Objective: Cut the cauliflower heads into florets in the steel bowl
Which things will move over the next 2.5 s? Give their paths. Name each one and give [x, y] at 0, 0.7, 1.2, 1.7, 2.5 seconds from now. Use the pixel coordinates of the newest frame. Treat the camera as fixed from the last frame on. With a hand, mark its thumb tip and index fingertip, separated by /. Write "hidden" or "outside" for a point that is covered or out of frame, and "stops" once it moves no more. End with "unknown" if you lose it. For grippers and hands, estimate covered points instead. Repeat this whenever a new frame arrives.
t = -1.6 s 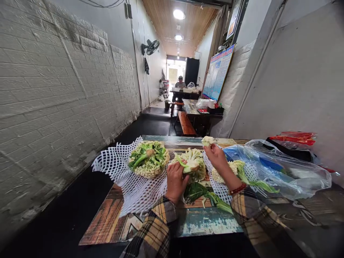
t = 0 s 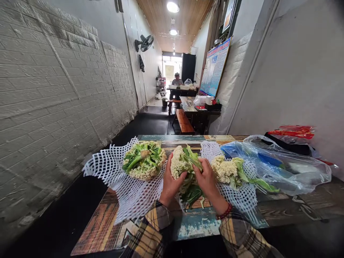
large cauliflower head with pale stems: [183, 163] [185, 164] [182, 169] [179, 171] [194, 167]
left hand: [185, 171]/[172, 154] [187, 172]/[176, 155] [179, 167]/[170, 155] [177, 169]/[171, 157] [170, 165]/[171, 155]
right hand: [195, 165]/[195, 163] [202, 153]/[200, 156] [215, 156]/[216, 159] [207, 173]/[200, 166] [201, 162]/[198, 162]

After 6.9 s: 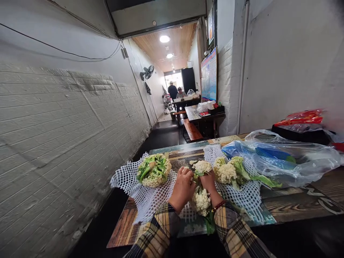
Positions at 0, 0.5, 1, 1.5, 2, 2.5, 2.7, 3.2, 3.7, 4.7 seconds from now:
large cauliflower head with pale stems: [201, 187] [205, 192] [199, 190] [195, 188] [195, 186] [198, 178] [196, 173] stops
left hand: [190, 182]/[195, 181] [192, 183]/[197, 182] [186, 181]/[192, 178] [188, 171]/[192, 168] [193, 168]/[198, 163] [201, 188]/[201, 171] [198, 194]/[192, 171] [168, 204]/[169, 199] [179, 197]/[179, 188] [177, 213]/[174, 192]

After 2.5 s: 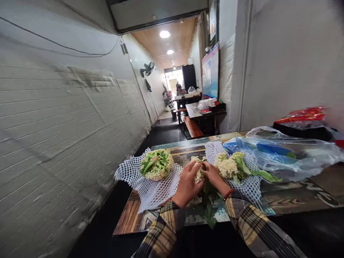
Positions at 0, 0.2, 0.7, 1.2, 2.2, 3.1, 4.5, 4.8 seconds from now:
cauliflower floret with green stalk: [236, 159] [236, 159] [236, 159] [236, 159] [236, 159] [236, 159] hidden [139, 133]
left hand: [202, 181]/[202, 165] [199, 186]/[193, 164] [169, 196]/[171, 192] [181, 190]/[181, 182] [179, 204]/[175, 185] [155, 154]/[152, 151] [156, 140]/[158, 143] [117, 115]/[128, 120]
right hand: [200, 171]/[199, 168] [201, 164]/[201, 161] [208, 180]/[204, 172] [198, 246]/[189, 228] [197, 199]/[194, 196] [189, 155]/[185, 153] unknown

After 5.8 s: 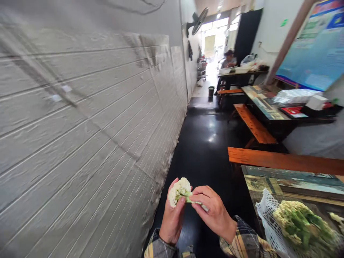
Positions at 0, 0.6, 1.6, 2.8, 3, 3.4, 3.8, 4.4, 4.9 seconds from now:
cauliflower floret with green stalk: [180, 192] [197, 115] [199, 81] [193, 71] [194, 68] [194, 65] [196, 62] [200, 60] [202, 57]
left hand: [183, 195]/[178, 179] [195, 113]/[191, 112] [201, 78]/[202, 75] [193, 69]/[194, 67] [194, 66]/[195, 65] [195, 62]/[195, 61] [196, 59]/[197, 58] [201, 56]/[201, 56] [202, 55]/[203, 54]
right hand: [196, 201]/[190, 200] [203, 108]/[201, 105] [203, 76]/[202, 76] [195, 67]/[195, 68] [197, 65]/[196, 65] [197, 62]/[196, 61] [197, 60]/[197, 59] [202, 54]/[202, 54] [202, 54]/[202, 54]

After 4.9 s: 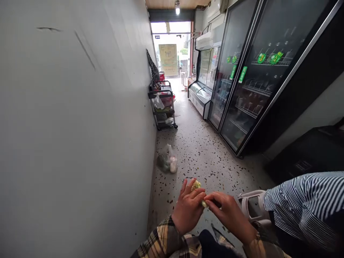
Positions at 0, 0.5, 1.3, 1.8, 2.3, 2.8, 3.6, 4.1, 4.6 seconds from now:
cauliflower floret with green stalk: [198, 192] [193, 124] [190, 93] [186, 87] [183, 83] [183, 80] [176, 75] stops
left hand: [203, 205]/[209, 200] [195, 126]/[197, 124] [190, 92]/[190, 93] [186, 87]/[186, 87] [183, 83]/[183, 83] [183, 80]/[183, 81] [176, 76]/[177, 76] stops
right hand: [207, 203]/[205, 208] [198, 124]/[198, 127] [193, 92]/[193, 94] [186, 86]/[186, 86] [184, 83]/[184, 83] [184, 80]/[183, 79] [176, 75]/[176, 75] stops

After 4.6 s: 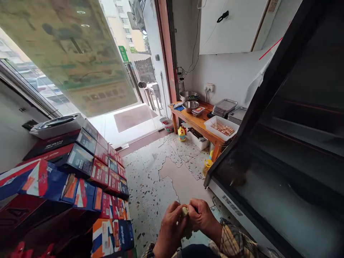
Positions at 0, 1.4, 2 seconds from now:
cauliflower floret with green stalk: [185, 217] [156, 120] [161, 120]
left hand: [187, 215]/[189, 217] [156, 118]/[158, 120] [160, 119]/[162, 120]
right hand: [188, 207]/[191, 216] [164, 122]/[164, 124] [168, 120]/[167, 121]

